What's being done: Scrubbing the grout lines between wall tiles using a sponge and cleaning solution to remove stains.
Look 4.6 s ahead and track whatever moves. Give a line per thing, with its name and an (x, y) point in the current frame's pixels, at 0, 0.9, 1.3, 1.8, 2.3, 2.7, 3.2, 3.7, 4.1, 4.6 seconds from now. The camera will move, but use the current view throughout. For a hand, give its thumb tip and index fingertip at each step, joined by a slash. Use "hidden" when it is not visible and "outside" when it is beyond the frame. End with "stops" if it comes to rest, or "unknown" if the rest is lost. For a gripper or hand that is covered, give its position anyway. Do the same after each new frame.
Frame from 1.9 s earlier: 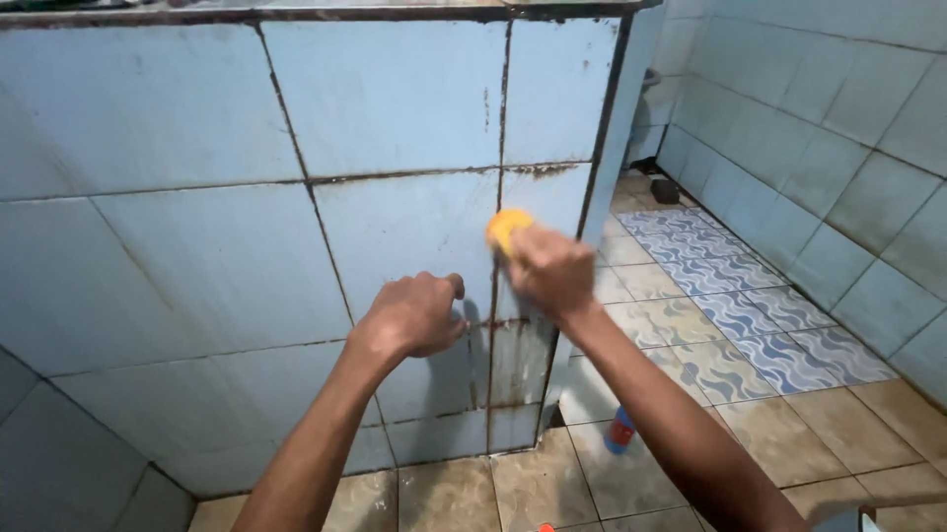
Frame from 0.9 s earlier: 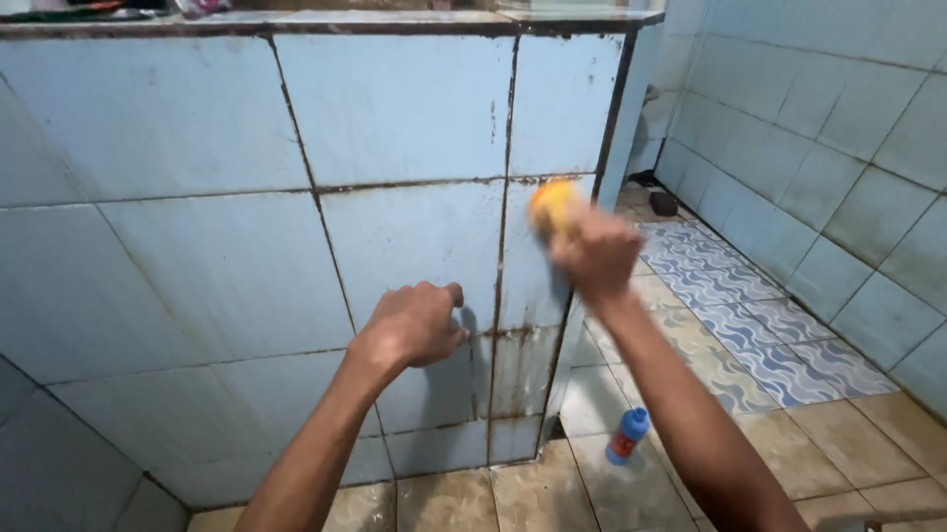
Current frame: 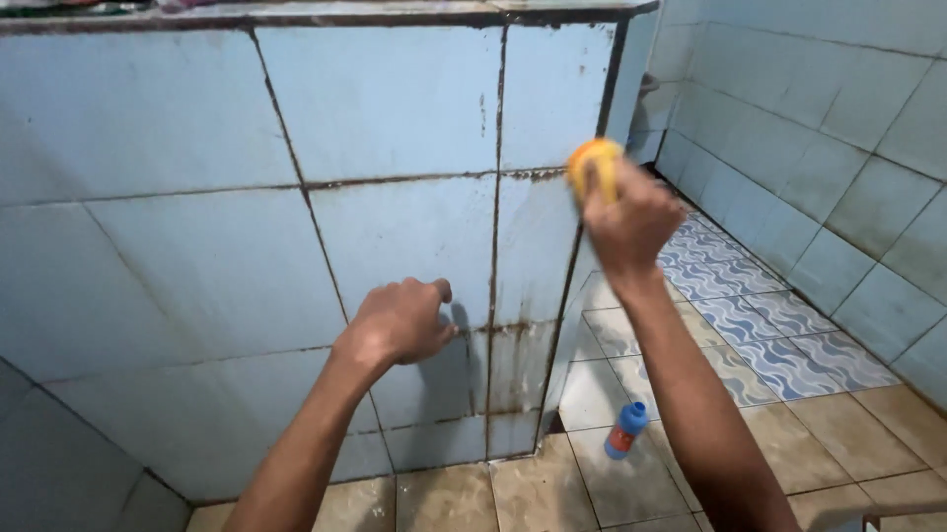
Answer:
yellow scrub brush: (596, 170) (575, 179) (542, 193) (590, 163) (588, 164) (564, 164) (577, 154) (572, 157) (522, 183) (521, 152)
left hand: (452, 323)/(443, 301) (441, 323)/(434, 301) (445, 322)/(438, 300) (436, 322)/(431, 297) (432, 319)/(426, 293) (433, 318)/(425, 296) (433, 321)/(427, 293) (429, 326)/(426, 297) stops
right hand: (578, 172)/(595, 202) (570, 176)/(582, 200) (524, 197)/(547, 219) (580, 154)/(595, 182) (580, 149)/(591, 173) (547, 161)/(569, 184) (569, 142)/(579, 174) (569, 142)/(577, 169) (506, 183)/(524, 205) (507, 149)/(524, 168)

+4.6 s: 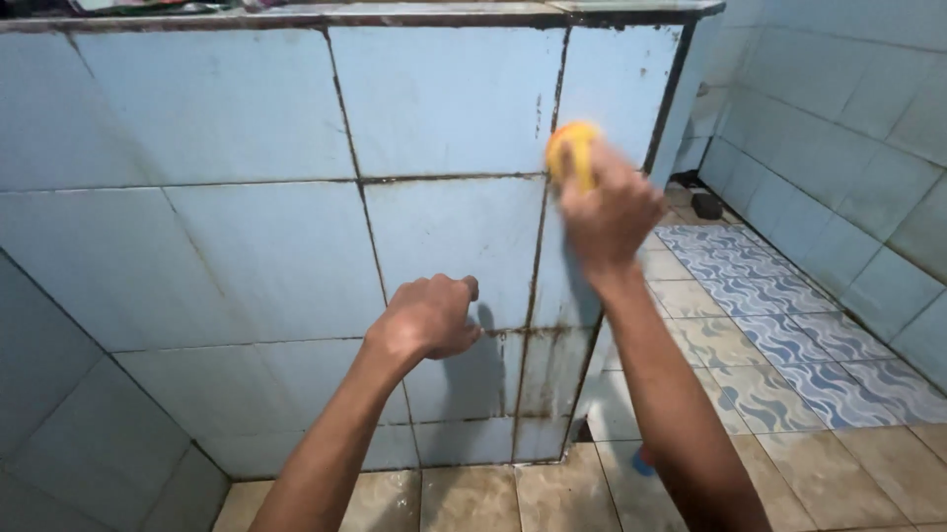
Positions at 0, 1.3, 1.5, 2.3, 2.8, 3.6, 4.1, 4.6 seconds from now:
yellow scrub brush: (574, 154) (572, 106) (564, 105) (592, 60) (574, 94) (586, 67) (582, 78) (577, 79)
right hand: (559, 151)/(575, 170) (574, 127)/(584, 122) (561, 125)/(581, 142) (574, 60)/(607, 87) (559, 102)/(585, 123) (570, 67)/(596, 94) (565, 72)/(594, 108) (547, 74)/(583, 105)

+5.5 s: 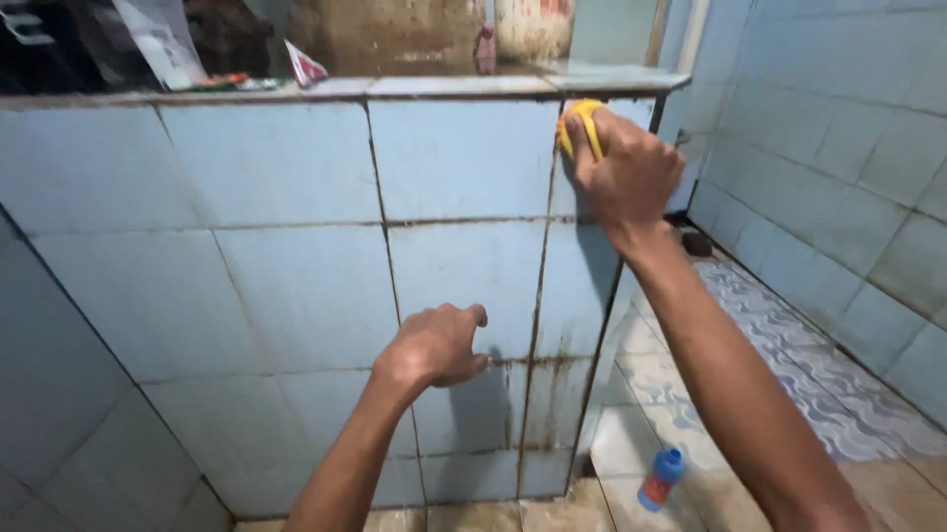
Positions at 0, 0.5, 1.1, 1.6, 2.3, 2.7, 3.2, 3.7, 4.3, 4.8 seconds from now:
yellow scrub brush: (583, 127) (560, 166) (572, 108) (546, 137) (534, 192) (538, 194) (544, 180) (560, 148) (539, 173) (527, 192)
right hand: (569, 121)/(591, 146) (539, 177)/(569, 193) (556, 96)/(582, 129) (539, 148)/(560, 163) (514, 207)/(544, 215) (517, 209)/(546, 219) (527, 190)/(558, 209) (539, 160)/(575, 178) (529, 189)/(545, 195) (522, 210)/(532, 210)

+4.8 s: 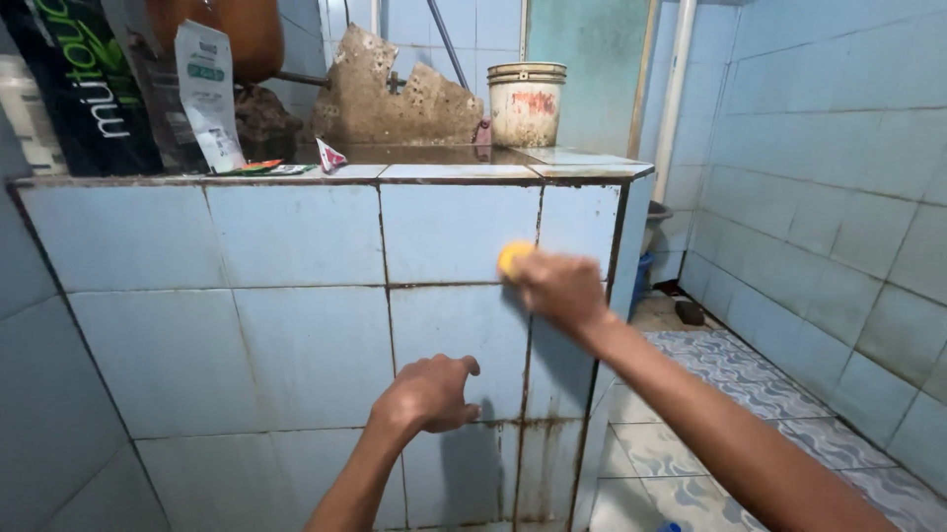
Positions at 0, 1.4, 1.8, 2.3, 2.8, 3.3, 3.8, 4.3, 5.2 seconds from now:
yellow scrub brush: (518, 262) (540, 279) (539, 231) (539, 280) (535, 282) (527, 272) (521, 286) (534, 232) (537, 239)
right hand: (513, 278)/(523, 278) (536, 300)/(534, 289) (525, 241)/(552, 256) (531, 296)/(535, 294) (515, 293)/(525, 295) (516, 286)/(524, 287) (511, 304)/(517, 297) (536, 245)/(540, 247) (536, 255)/(546, 259)

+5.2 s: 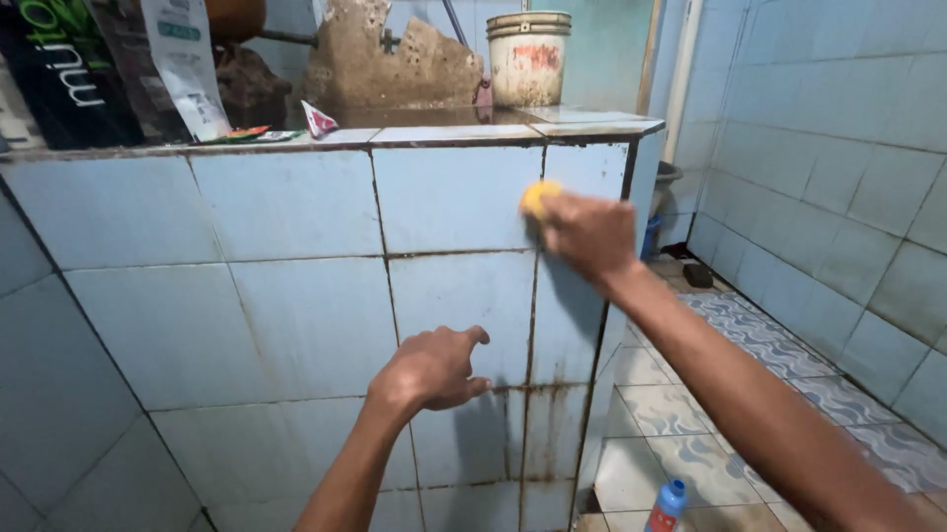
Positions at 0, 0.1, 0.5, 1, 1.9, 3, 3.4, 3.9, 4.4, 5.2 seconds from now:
yellow scrub brush: (542, 202) (554, 181) (564, 180) (504, 300) (499, 202) (489, 281) (501, 243) (495, 305) (508, 300) (509, 266)
left hand: (483, 384)/(481, 343) (482, 384)/(481, 344) (487, 374)/(486, 331) (544, 347)/(524, 310) (491, 222)/(493, 203) (498, 296)/(498, 289) (493, 260)/(489, 253) (503, 323)/(501, 316) (515, 314)/(517, 305) (515, 282)/(513, 274)
right hand: (540, 219)/(552, 223) (539, 184)/(562, 202) (553, 174)/(572, 200) (508, 292)/(518, 318) (614, 250)/(613, 250) (606, 262)/(619, 222) (599, 262)/(616, 223) (614, 265)/(618, 225) (612, 257)/(624, 220) (604, 260)/(617, 220)

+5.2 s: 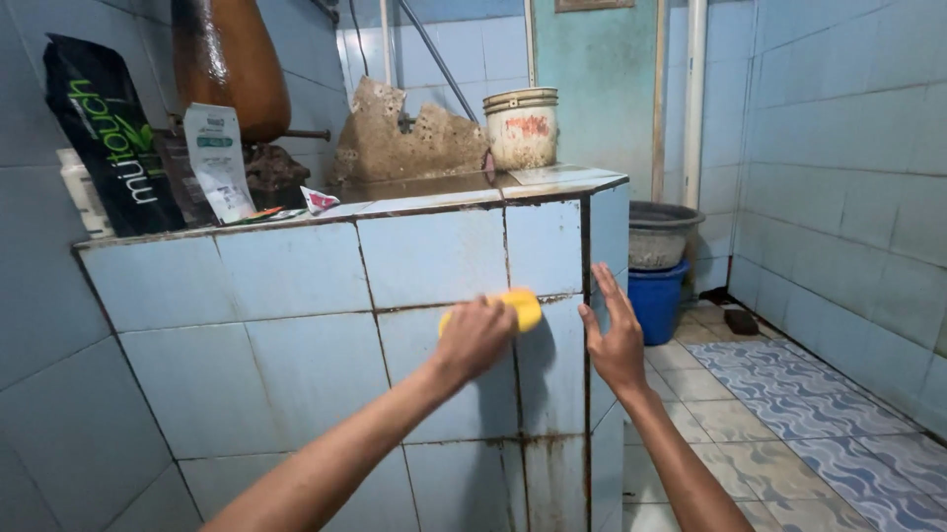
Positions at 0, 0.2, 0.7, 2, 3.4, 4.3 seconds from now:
yellow scrub brush: (500, 313) (489, 243) (526, 214) (528, 208) (550, 219) (541, 206)
left hand: (505, 328)/(504, 321) (484, 259)/(474, 258) (519, 232)/(513, 228) (526, 224)/(514, 227) (541, 237)/(536, 240) (534, 223)/(527, 225)
right hand: (582, 304)/(591, 266) (584, 303)/(593, 266) (581, 311)/(591, 271) (576, 319)/(590, 275) (575, 321)/(592, 276) (570, 325)/(592, 278)

